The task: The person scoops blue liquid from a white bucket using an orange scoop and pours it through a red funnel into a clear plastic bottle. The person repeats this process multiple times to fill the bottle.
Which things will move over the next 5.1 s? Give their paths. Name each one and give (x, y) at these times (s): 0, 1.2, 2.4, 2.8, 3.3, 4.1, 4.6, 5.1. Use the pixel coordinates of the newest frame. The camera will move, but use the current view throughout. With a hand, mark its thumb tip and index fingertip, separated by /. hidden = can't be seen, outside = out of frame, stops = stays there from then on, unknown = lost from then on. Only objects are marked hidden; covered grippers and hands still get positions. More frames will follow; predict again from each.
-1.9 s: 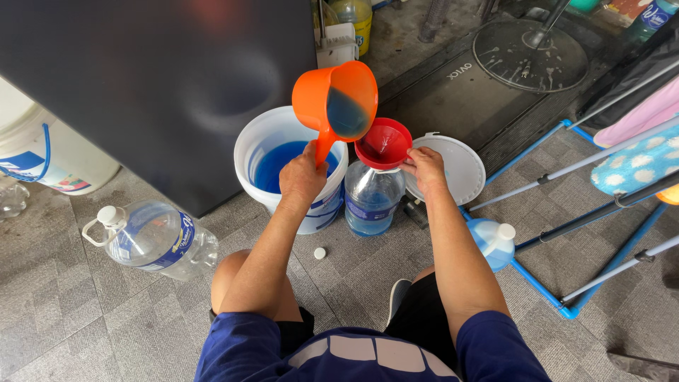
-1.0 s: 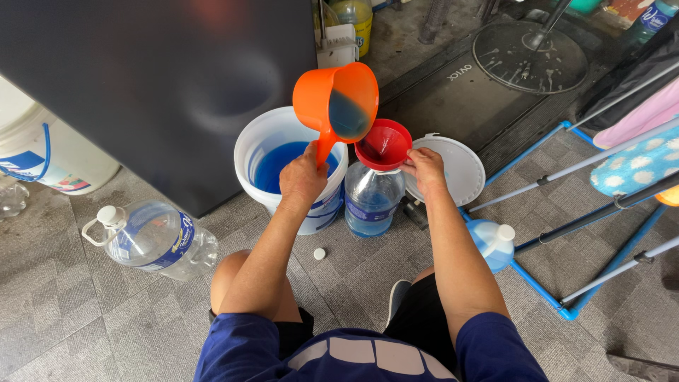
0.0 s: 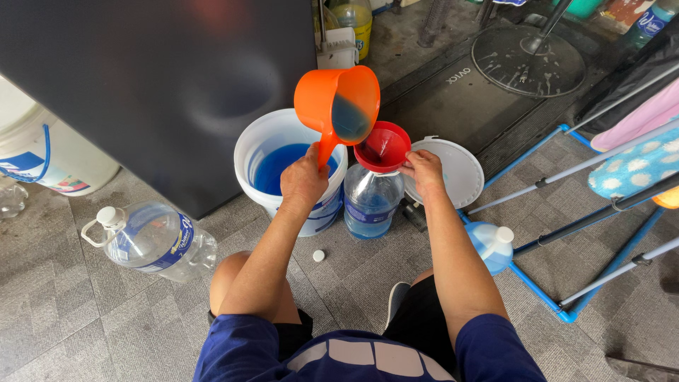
orange plastic scoop: (337, 105) (340, 104) (343, 102) (344, 102) (343, 101) (343, 100) (347, 96) (352, 91)

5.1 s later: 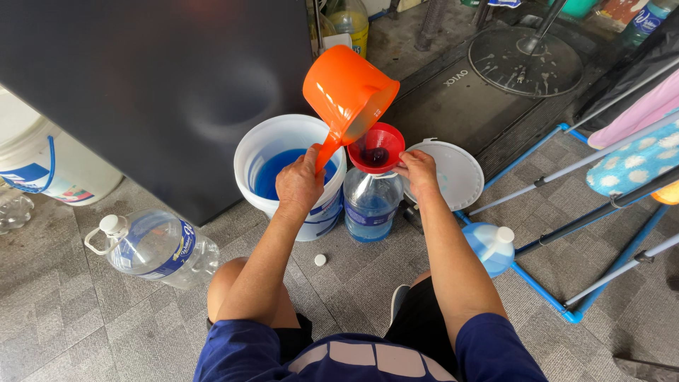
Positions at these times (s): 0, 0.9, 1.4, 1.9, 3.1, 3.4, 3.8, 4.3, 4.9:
orange plastic scoop: (348, 94) (349, 101) (328, 106) (314, 112) (299, 149) (299, 166) (292, 163) (295, 170) (296, 134)
left hand: (321, 173)/(316, 145) (320, 176)/(317, 149) (312, 174)/(303, 146) (305, 173)/(293, 149) (286, 179)/(282, 178) (297, 183)/(292, 183) (297, 184)/(287, 179) (300, 192)/(296, 196) (293, 173)/(294, 170)

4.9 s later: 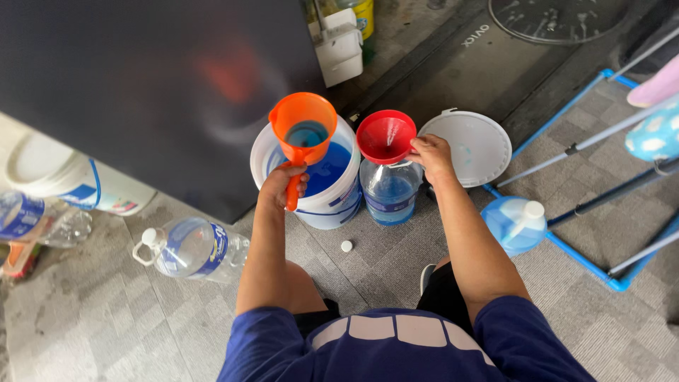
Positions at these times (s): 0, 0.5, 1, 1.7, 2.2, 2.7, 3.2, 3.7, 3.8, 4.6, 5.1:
orange plastic scoop: (303, 126) (328, 104) (335, 102) stops
left hand: (303, 166)/(305, 163) (326, 160)/(325, 152) (336, 165)/(331, 155) (341, 165)/(335, 149) (341, 166)/(330, 149) stops

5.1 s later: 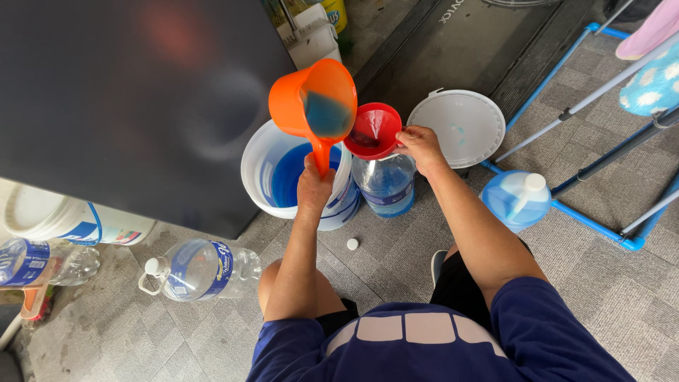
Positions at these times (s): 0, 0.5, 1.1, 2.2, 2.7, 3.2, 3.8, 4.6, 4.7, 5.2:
orange plastic scoop: (313, 102) (314, 102) (314, 103) (314, 103) (314, 104) (315, 104) (314, 104) (318, 102) (321, 100) (328, 97)

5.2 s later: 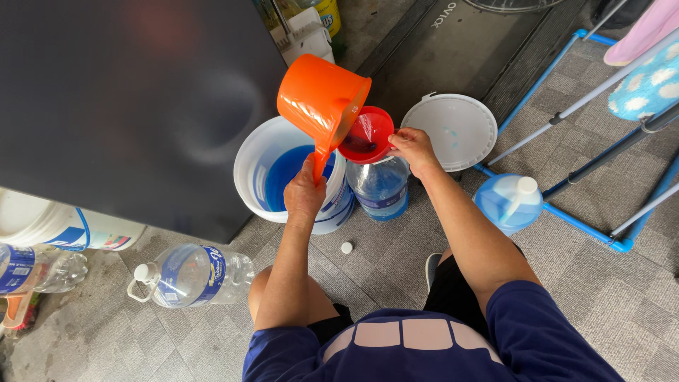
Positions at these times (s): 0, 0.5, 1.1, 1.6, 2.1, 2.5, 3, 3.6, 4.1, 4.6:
orange plastic scoop: (321, 100) (325, 99) (301, 109) (290, 162) (298, 162) (300, 167) (297, 163) (282, 129) (297, 115) (299, 109)
left hand: (322, 179)/(311, 154) (323, 181)/(312, 154) (317, 176)/(304, 158) (298, 185)/(296, 185) (305, 191)/(302, 189) (310, 198)/(308, 196) (302, 179)/(300, 184) (295, 170)/(297, 166) (316, 170)/(311, 169) (322, 170)/(314, 168)

